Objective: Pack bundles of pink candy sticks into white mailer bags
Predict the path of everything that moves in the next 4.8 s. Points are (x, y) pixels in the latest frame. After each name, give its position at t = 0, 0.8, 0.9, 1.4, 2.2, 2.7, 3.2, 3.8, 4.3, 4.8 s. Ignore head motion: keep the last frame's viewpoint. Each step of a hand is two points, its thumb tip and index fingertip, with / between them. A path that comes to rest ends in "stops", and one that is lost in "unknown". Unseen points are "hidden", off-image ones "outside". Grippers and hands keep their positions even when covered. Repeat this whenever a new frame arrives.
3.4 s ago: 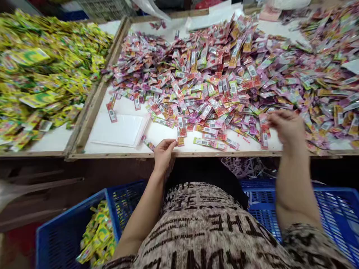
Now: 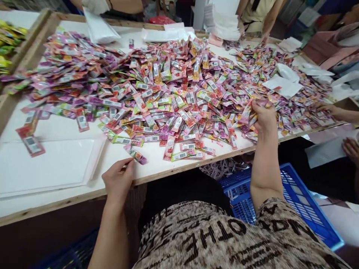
bundle of candy sticks: (207, 116) (216, 139) (219, 139) (174, 156) (105, 169) (106, 167) (109, 165) (104, 168) (108, 167) (110, 166)
left hand: (133, 161)/(133, 158) (162, 165)/(161, 162) (179, 164)/(179, 160) (178, 164)/(178, 152) (95, 157)/(111, 164) (121, 162)/(117, 163) (124, 162)/(120, 164) (123, 162)/(117, 166) (125, 162)/(118, 164) (125, 162)/(119, 162)

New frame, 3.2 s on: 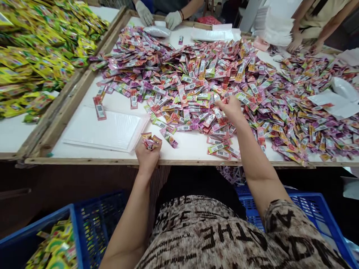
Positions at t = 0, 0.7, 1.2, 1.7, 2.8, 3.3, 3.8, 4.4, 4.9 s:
bundle of candy sticks: (149, 141) (147, 142) (149, 142) (150, 142) (182, 141) (144, 138) (142, 139) stops
right hand: (211, 102)/(217, 103) (230, 119)/(234, 119) (224, 140)/(217, 140) (221, 131)/(220, 132) (175, 149)/(176, 129) (218, 149)/(215, 149) (183, 102)/(185, 96) (191, 103)/(191, 98) (195, 92)/(197, 88)

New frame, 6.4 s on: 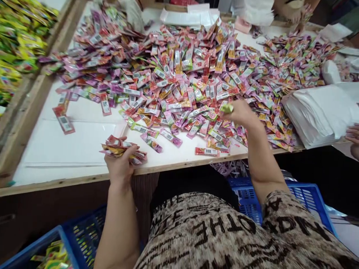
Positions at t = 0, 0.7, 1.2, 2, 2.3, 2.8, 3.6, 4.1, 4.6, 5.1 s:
bundle of candy sticks: hidden (164, 152) (163, 153) (165, 148) (166, 145) (94, 157) (88, 159) (90, 159) (93, 159) (94, 158)
right hand: (219, 118)/(221, 116) (166, 149)/(164, 139) (161, 151)/(161, 129) (164, 163)/(165, 136) (163, 151)/(164, 141) (175, 143)/(174, 144) (119, 89)/(115, 85) (113, 99)/(112, 101) (93, 69)/(95, 69) (95, 79)/(97, 78)

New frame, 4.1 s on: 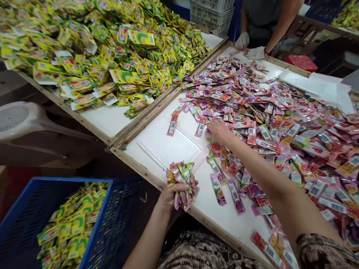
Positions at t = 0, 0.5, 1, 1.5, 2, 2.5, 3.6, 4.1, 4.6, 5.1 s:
bundle of candy sticks: (182, 183) (182, 183) (183, 182) (183, 183) (182, 181) (215, 199) (258, 234) (272, 230) (321, 250) (260, 222)
white mailer bag: (170, 148) (170, 148) (170, 148) (170, 148) (170, 148) (170, 148) (170, 148) (170, 149) (228, 188) (227, 174)
left hand: (188, 188)/(190, 178) (187, 186)/(190, 180) (188, 186)/(191, 180) (189, 186)/(191, 179) (188, 185)/(189, 177) (223, 217)/(221, 191) outside/(268, 243) (195, 163)/(190, 155) (248, 224)/(248, 225) (249, 212)/(252, 212)
right hand: (212, 130)/(209, 129) (215, 102)/(216, 103) (210, 108)/(211, 107) (214, 119)/(215, 117) unknown

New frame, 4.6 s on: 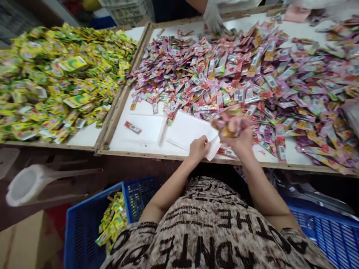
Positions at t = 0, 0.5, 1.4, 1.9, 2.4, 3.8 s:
bundle of candy sticks: (231, 123) (217, 140) (217, 130) (211, 135) (212, 130) (211, 171)
white mailer bag: (192, 134) (186, 124) (192, 106) (201, 100) (208, 98) (214, 140)
left hand: (207, 144)/(205, 144) (203, 136)/(206, 135) (206, 134)/(207, 138) (209, 131)/(201, 119) unknown
right hand: (219, 134)/(225, 124) (217, 144)/(212, 134) (208, 137)/(211, 131) (207, 133)/(211, 131) (203, 133)/(210, 126) (207, 176)/(210, 159)

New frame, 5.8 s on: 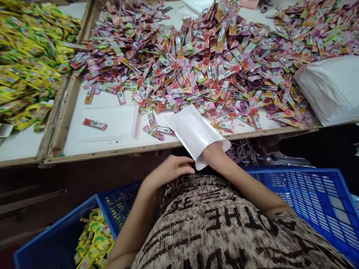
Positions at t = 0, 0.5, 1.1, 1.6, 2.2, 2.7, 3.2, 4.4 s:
white mailer bag: hidden (199, 132) (203, 131) (200, 132) (187, 126) (190, 127) outside hidden
left hand: (196, 163)/(197, 161) (195, 150)/(207, 143) (197, 152)/(206, 141) (188, 156)/(197, 150) (180, 135)/(171, 142) unknown

